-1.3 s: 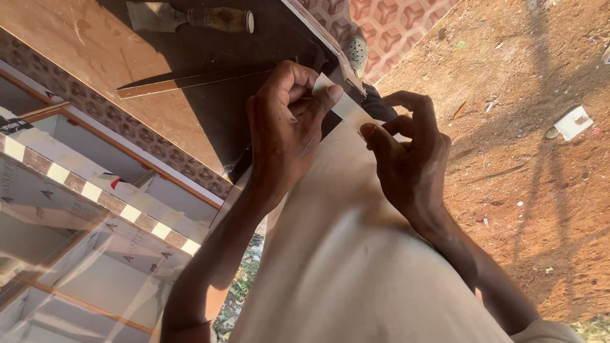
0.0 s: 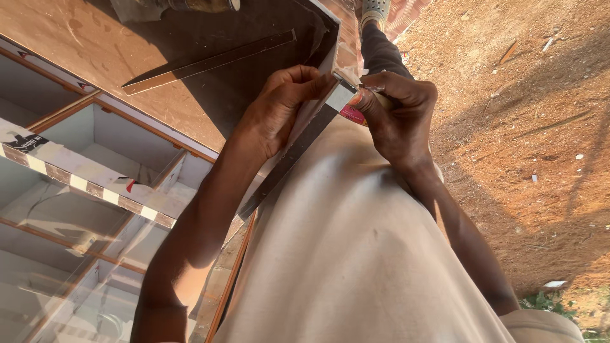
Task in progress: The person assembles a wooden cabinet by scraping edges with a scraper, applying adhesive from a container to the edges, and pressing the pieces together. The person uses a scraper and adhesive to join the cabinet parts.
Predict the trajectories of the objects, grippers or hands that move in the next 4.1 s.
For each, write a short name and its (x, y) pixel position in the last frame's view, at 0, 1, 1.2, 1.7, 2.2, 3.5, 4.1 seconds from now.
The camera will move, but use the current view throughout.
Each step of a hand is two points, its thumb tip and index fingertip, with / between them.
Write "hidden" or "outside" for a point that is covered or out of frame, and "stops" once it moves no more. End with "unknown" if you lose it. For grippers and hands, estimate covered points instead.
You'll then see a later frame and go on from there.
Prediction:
roll of masking tape: (362, 105) (377, 117) (406, 107) (398, 59) (393, 37) (320, 236) (347, 140)
left hand: (330, 76)/(321, 76) (356, 93)/(327, 98) (354, 108)/(330, 87) (348, 92)/(326, 80) (335, 105)/(324, 78) (321, 251)/(312, 233) (293, 105)/(270, 122)
right hand: (354, 92)/(358, 91) (385, 79)/(372, 83) (429, 70)/(408, 80) (356, 100)/(397, 37) (357, 104)/(391, 18) (337, 251)/(329, 213) (322, 135)/(332, 128)

